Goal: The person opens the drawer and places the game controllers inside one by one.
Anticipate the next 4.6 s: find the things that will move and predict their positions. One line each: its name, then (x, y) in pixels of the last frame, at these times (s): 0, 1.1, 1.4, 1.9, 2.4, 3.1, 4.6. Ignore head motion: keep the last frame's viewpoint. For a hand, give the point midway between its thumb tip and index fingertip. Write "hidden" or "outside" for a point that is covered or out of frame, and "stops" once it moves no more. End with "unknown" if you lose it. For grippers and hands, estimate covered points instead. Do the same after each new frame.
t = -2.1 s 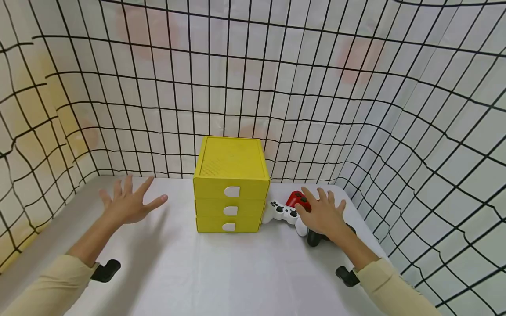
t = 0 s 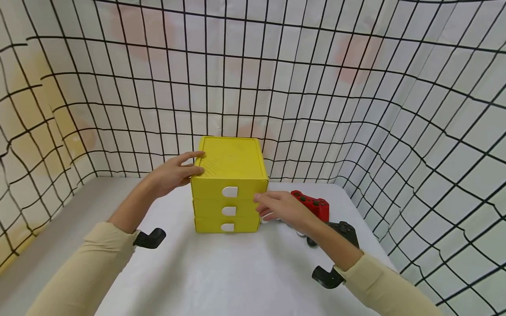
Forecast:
yellow drawer with white handle: (229, 190) (229, 190) (229, 190) (229, 189) (229, 193) (229, 198) (229, 212)
right hand: (258, 200) (240, 193) (237, 194) (237, 193) (238, 198) (239, 207) (238, 226)

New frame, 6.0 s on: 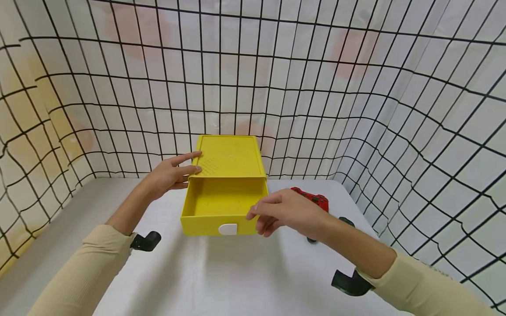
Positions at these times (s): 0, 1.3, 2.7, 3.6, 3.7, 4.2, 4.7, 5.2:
black game controller: (342, 223) (342, 223) (342, 223) (323, 226) (322, 226) (324, 226) (328, 210) (316, 187)
right hand: (254, 215) (306, 178) (340, 219) (337, 223) (336, 223) (340, 223) (347, 210) (335, 184)

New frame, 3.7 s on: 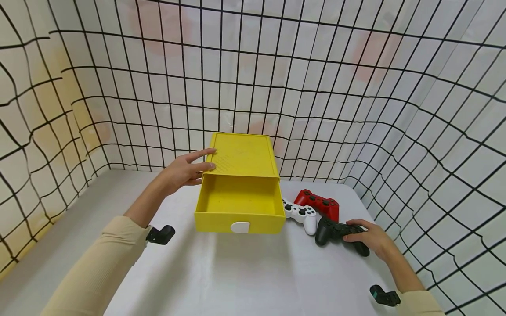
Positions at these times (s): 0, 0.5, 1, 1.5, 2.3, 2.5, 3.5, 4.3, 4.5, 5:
black game controller: (342, 231) (344, 231) (351, 215) (343, 191) (305, 163) (297, 162) (250, 183) (244, 191) (244, 191) (242, 195)
right hand: (348, 228) (352, 228) (360, 215) (350, 189) (313, 162) (305, 162) (258, 181) (251, 189) (251, 190) (250, 194)

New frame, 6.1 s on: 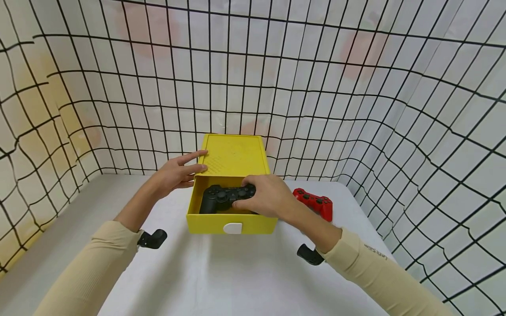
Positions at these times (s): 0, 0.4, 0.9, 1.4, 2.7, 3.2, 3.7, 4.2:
yellow drawer with white handle: (232, 216) (232, 216) (232, 216) (232, 216) (233, 215) (233, 211) (233, 200) (233, 193)
right hand: (242, 196) (242, 200) (242, 200) (248, 188) (263, 193) (262, 191) (260, 186) (260, 182)

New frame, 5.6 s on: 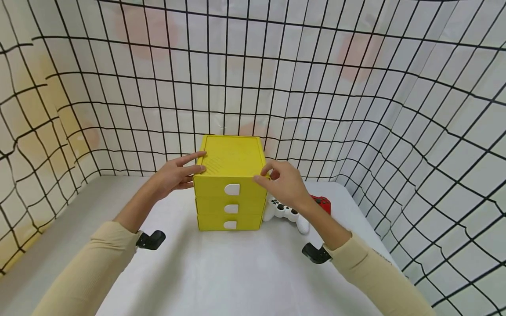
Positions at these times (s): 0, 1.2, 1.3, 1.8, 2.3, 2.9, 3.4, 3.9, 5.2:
yellow drawer with white handle: (231, 207) (231, 207) (231, 207) (231, 207) (231, 205) (231, 211) (231, 216) (231, 222) (231, 227)
right hand: (262, 177) (239, 210) (239, 209) (239, 211) (239, 211) (239, 213) (240, 223) (241, 233) (261, 206)

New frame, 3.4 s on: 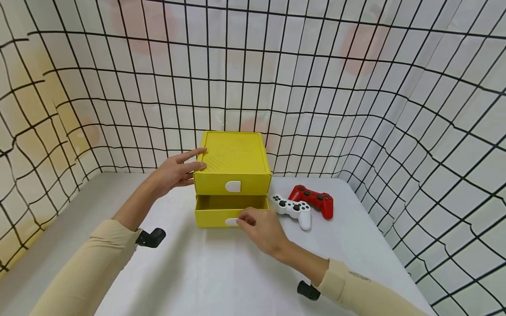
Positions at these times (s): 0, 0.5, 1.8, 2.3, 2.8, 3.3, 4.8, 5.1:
yellow drawer with white handle: (232, 214) (232, 220) (232, 225) stops
right hand: (241, 220) (242, 231) (262, 203) (286, 185) (303, 190) (301, 203) (297, 211) (299, 211)

